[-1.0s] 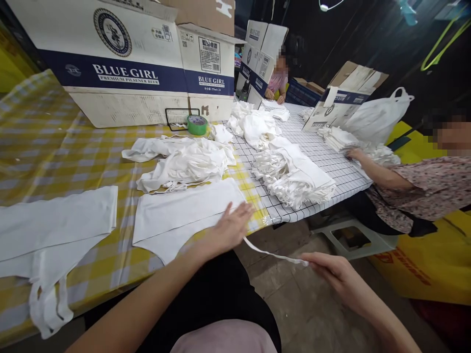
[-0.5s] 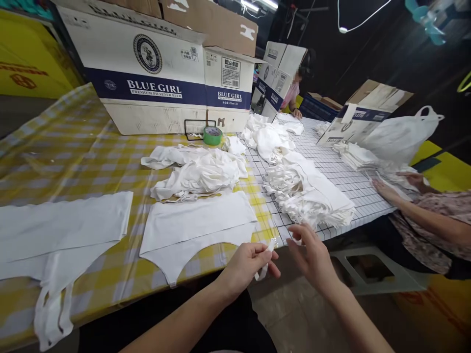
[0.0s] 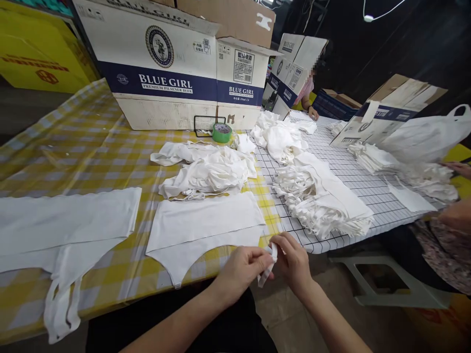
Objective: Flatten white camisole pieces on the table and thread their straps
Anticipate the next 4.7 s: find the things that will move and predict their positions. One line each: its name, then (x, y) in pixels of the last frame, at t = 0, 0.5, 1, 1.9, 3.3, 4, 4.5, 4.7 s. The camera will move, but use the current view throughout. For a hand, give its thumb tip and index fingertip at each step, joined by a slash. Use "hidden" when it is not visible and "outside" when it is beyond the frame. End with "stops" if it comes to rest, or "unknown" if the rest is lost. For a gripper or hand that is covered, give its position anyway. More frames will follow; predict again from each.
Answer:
left hand: (269, 253)/(273, 259) (232, 227)/(232, 231) (237, 224)/(237, 226) (235, 223)/(237, 226) (236, 238)/(239, 225) (186, 245)/(199, 228) (181, 257)/(196, 238) (183, 258)/(196, 239)
right hand: (275, 245)/(270, 245) (250, 227)/(251, 231) (247, 221)/(241, 225) (246, 220)/(240, 225) (252, 226)/(240, 225) (233, 304)/(233, 292) (210, 348)/outside outside

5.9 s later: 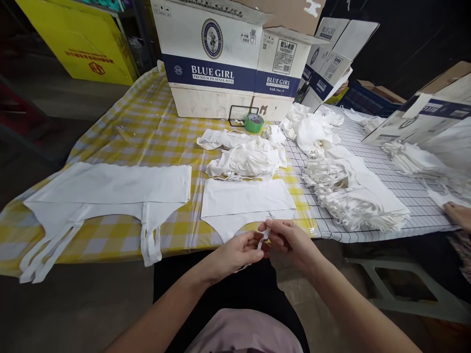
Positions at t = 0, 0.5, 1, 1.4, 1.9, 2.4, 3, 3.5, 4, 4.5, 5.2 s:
left hand: (266, 253)/(271, 246) (251, 227)/(257, 240) (239, 219)/(242, 223) (232, 212)/(231, 213) (235, 207)/(235, 208) (236, 206)/(233, 210) (227, 217)/(236, 211) (222, 221)/(236, 211) (218, 211)/(226, 203) (213, 188)/(205, 192) (233, 222)/(226, 231)
right hand: (270, 219)/(262, 230) (256, 218)/(248, 218) (252, 218)/(245, 220) (242, 211)/(240, 210) (245, 208)/(237, 209) (243, 209)/(232, 208) (250, 240)/(240, 231) (244, 279)/(239, 270) (266, 261)/(261, 264) (284, 189)/(288, 191) (281, 187)/(288, 192)

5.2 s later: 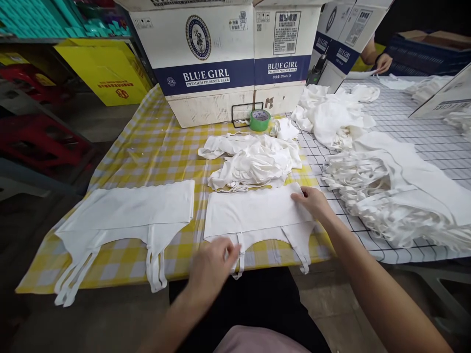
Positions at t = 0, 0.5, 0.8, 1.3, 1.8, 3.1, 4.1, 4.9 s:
left hand: (235, 246)/(229, 256) (243, 279)/(245, 276) (242, 293)/(245, 294) (241, 294)/(245, 305) (235, 283)/(242, 293) (225, 277)/(224, 300) (234, 310)/(240, 310) (250, 315)/(252, 329)
right hand: (294, 195)/(304, 201) (294, 195)/(296, 198) (294, 194)/(298, 200) (295, 194)/(299, 199) (248, 276)/(237, 274) (237, 257)/(241, 265) (265, 269)/(257, 273) (249, 280)/(248, 288)

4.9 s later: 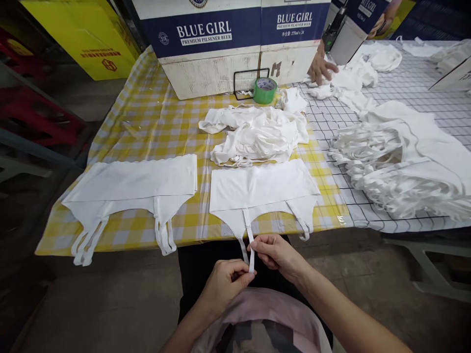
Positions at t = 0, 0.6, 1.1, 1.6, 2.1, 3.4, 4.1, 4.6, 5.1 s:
left hand: (254, 271)/(255, 282) (247, 267)/(252, 282) (243, 261)/(259, 275) (244, 259)/(245, 267) (244, 261)/(245, 267) (236, 256)/(249, 267) (241, 258)/(243, 268) (243, 260)/(245, 269) (247, 260)/(241, 276)

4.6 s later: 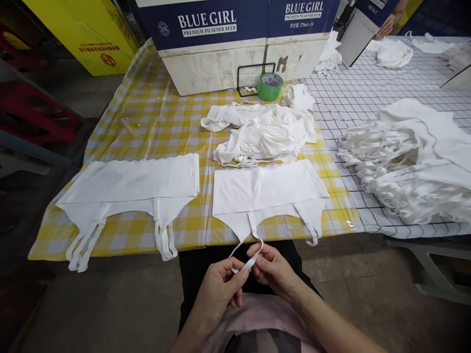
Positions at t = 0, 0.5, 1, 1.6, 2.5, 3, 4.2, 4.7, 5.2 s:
left hand: (250, 268)/(251, 278) (254, 269)/(247, 285) (249, 266)/(248, 269) (239, 266)/(243, 275) (242, 280)/(247, 287) (244, 250)/(242, 256) (230, 243)/(232, 261) (233, 246)/(231, 270) (213, 197)/(210, 202)
right hand: (256, 256)/(249, 255) (254, 250)/(254, 256) (256, 243)/(257, 253) (259, 236)/(257, 249) (247, 259)/(255, 273) (272, 234)/(275, 246) (247, 232)/(243, 239) (244, 237)/(239, 242) (318, 166)/(316, 168)

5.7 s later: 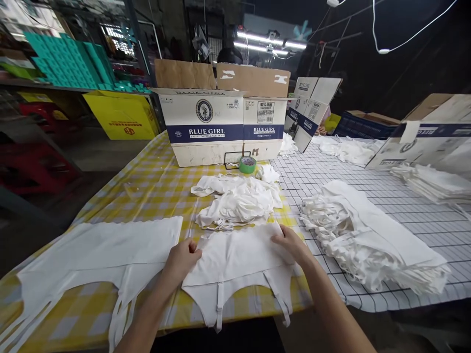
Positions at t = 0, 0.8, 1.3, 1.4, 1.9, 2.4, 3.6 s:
white camisole with straps: (239, 257) hidden hidden outside (37, 268) (29, 255) (29, 255)
left hand: (198, 250)/(195, 252) (118, 287)/(127, 280) unknown

